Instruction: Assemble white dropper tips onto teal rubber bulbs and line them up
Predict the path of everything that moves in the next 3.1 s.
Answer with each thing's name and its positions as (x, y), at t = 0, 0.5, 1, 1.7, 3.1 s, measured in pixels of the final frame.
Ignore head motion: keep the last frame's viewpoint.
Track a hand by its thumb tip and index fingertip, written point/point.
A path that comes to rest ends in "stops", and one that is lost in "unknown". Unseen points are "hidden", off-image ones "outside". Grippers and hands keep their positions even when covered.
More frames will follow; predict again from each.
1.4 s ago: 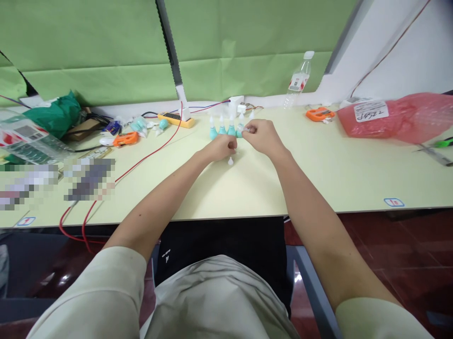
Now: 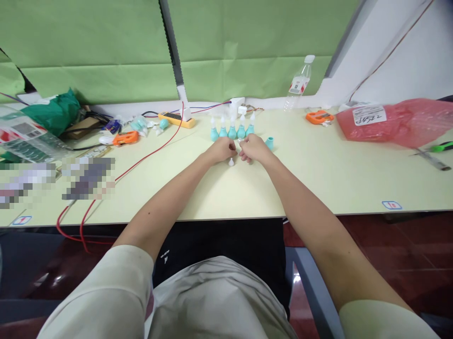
small white dropper tip: (238, 145) (239, 140) (227, 143) (229, 149) (228, 156)
left hand: (235, 153)/(235, 153) (230, 149)/(232, 148) (225, 147)/(227, 142) (227, 149)/(231, 146) (224, 155)/(231, 156)
right hand: (239, 143)/(241, 144) (237, 140)/(241, 140) (227, 145)/(227, 144) (233, 153)/(231, 156) (231, 164)/(230, 157)

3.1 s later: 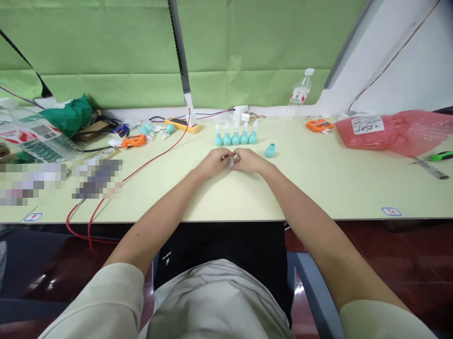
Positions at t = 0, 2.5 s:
left hand: (227, 159)/(234, 161) (209, 151)/(216, 145)
right hand: (234, 168)/(233, 162) (198, 309)/(193, 317)

